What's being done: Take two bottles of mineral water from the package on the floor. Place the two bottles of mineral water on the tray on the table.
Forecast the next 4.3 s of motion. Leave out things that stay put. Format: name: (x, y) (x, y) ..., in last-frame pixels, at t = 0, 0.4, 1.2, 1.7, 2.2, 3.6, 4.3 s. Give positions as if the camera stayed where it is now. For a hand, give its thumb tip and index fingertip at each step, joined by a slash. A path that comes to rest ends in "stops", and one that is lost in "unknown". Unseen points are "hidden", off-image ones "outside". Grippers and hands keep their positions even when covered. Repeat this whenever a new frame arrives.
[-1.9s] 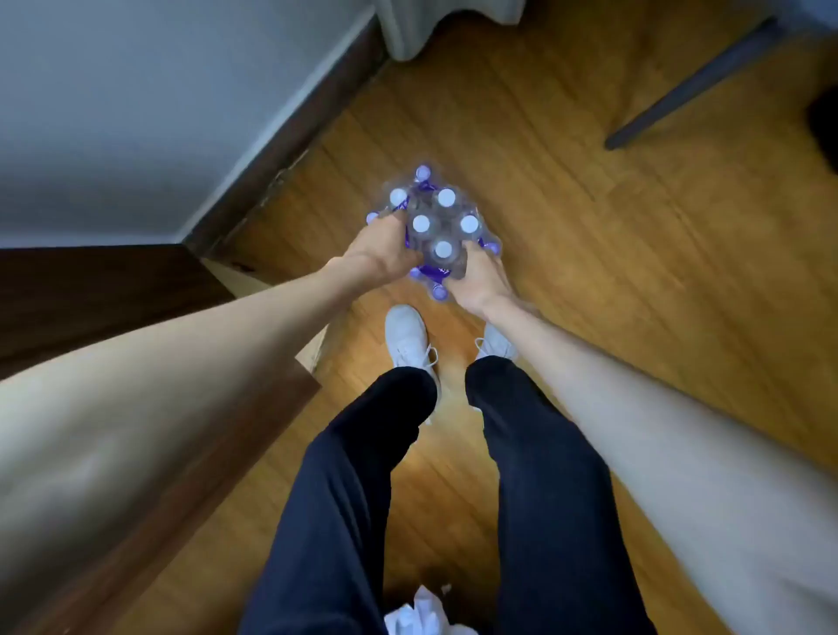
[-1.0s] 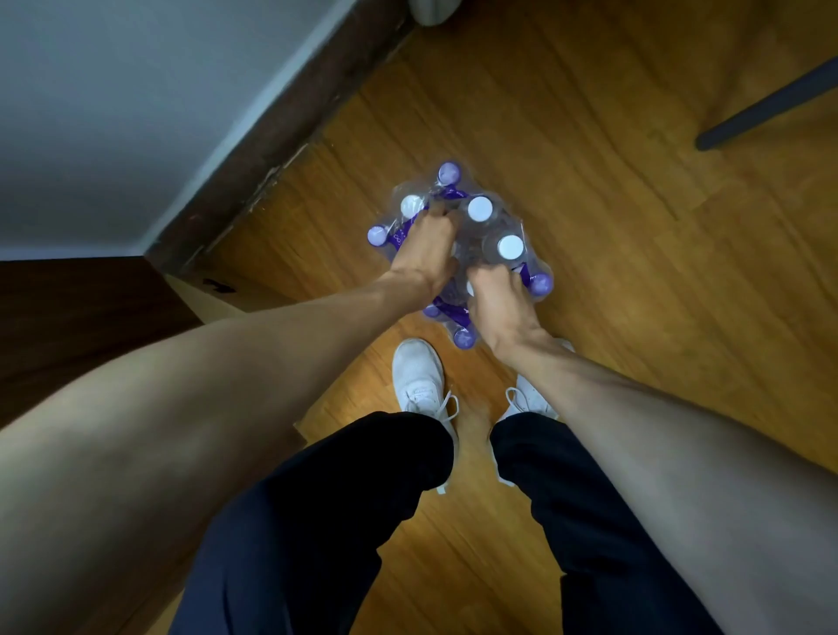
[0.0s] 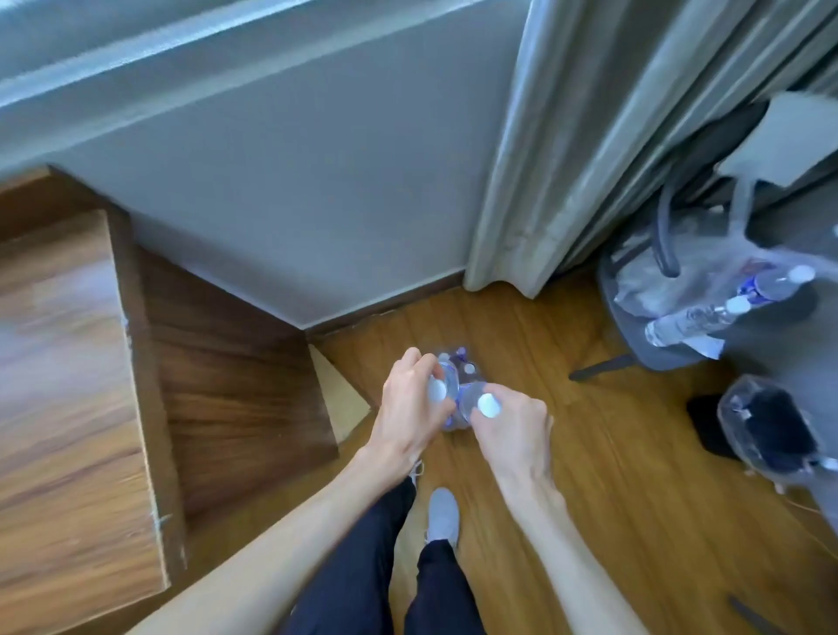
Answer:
water bottle with white cap and blue label: (443, 385) (317, 580) outside outside outside outside outside
water bottle with white cap and blue label: (478, 402) (377, 552) outside outside outside outside outside
left hand: (449, 395)/(439, 386) (333, 576)/(312, 575) outside outside outside outside outside
right hand: (486, 408)/(480, 400) (368, 563)/(370, 532) outside outside outside outside outside

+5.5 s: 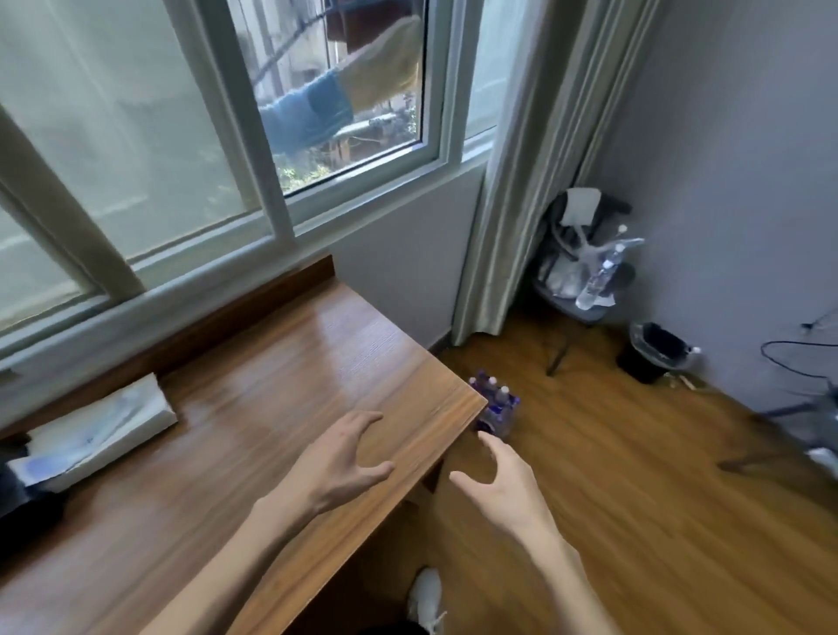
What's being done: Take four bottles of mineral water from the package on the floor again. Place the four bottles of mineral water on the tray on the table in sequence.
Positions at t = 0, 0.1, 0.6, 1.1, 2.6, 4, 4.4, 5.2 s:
water bottle with white cap and blue label: hidden hidden (497, 380) (497, 380) (494, 379) (551, 328) (553, 390) outside
water bottle with white cap and blue label: hidden hidden (508, 389) (508, 389) (502, 389) (570, 314) (565, 360) (388, 631)
left hand: (396, 461)/(384, 408) (432, 425)/(420, 379) (523, 333)/(506, 308) (541, 310)/(517, 299) (494, 383)/(493, 376) (555, 334)/(548, 331) (559, 394)/(546, 388) outside
right hand: (452, 468)/(480, 426) (480, 438)/(506, 404) (548, 349)/(562, 335) (566, 313)/(567, 307) (507, 390)/(502, 386) (564, 321)/(568, 313) (558, 372)/(560, 355) outside/(370, 618)

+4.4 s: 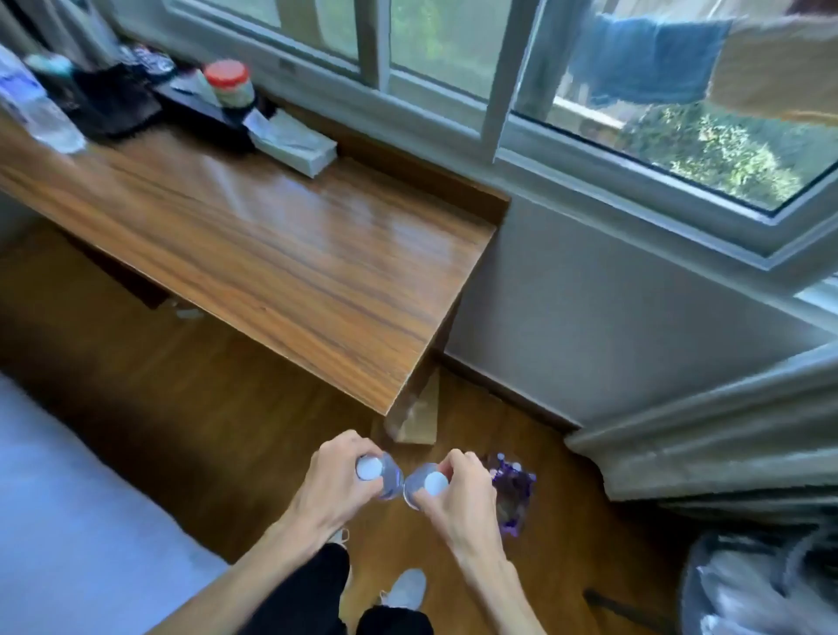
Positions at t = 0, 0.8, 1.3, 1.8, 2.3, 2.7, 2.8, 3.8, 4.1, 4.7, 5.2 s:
water bottle with white cap and blue label: (381, 475) (56, 315) outside outside outside outside outside outside outside outside outside
water bottle with white cap and blue label: (426, 486) (74, 297) outside outside outside outside outside outside outside outside outside
left hand: (379, 485)/(384, 467) (74, 319)/(65, 304) outside outside outside outside outside outside outside outside outside
right hand: (413, 482)/(436, 480) (75, 304)/(99, 291) outside outside outside outside outside outside outside outside (0, 50)/(28, 43)

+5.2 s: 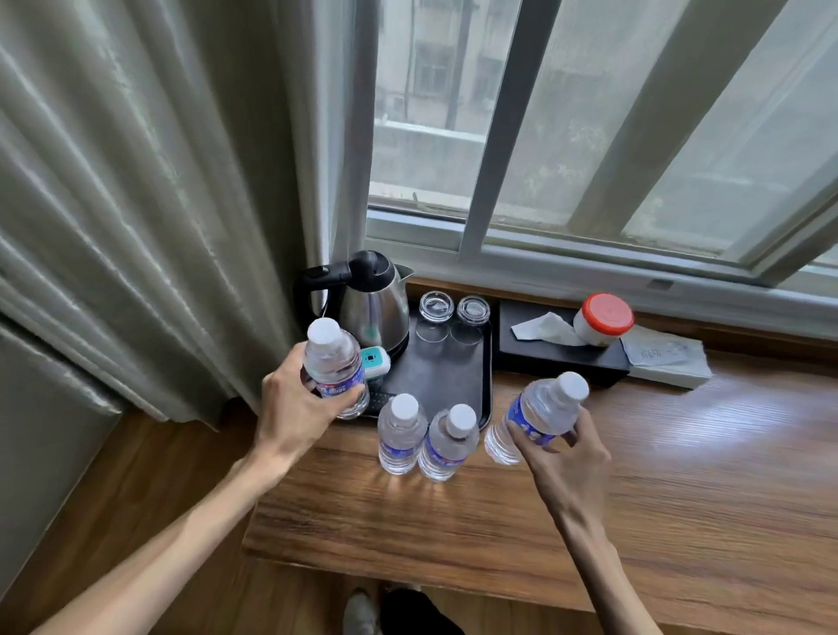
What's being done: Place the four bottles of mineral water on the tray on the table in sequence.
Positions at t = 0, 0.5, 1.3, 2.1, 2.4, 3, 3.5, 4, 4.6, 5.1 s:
water bottle with white cap and blue label: (401, 436) (401, 436) (401, 436) (401, 436) (401, 436) (401, 436) (401, 431) (384, 421) (434, 346) (434, 347)
water bottle with white cap and blue label: (448, 443) (448, 443) (448, 443) (448, 443) (448, 443) (448, 443) (449, 440) (483, 439) (475, 359) (476, 353)
water bottle with white cap and blue label: (337, 371) (375, 352) (437, 335) (431, 328) (431, 327) (434, 317) stops
water bottle with white cap and blue label: (536, 418) (498, 372) (473, 346) (469, 337) (469, 333) (472, 323) stops
left hand: (365, 391)/(338, 349) (409, 360)/(383, 322) (476, 335)/(442, 312) (466, 329)/(436, 304) (458, 335)/(434, 297) (349, 405)/(371, 362) (427, 460)/(407, 402) (411, 443)/(394, 393) (459, 358)/(439, 326) (454, 362)/(435, 330)
right hand: (507, 431)/(540, 407) (482, 370)/(509, 347) (466, 337)/(490, 318) (455, 330)/(492, 298) (457, 338)/(495, 304) (503, 446)/(492, 386) (423, 464)/(452, 409) (462, 454)/(486, 428) (454, 362)/(481, 340) (454, 357)/(486, 333)

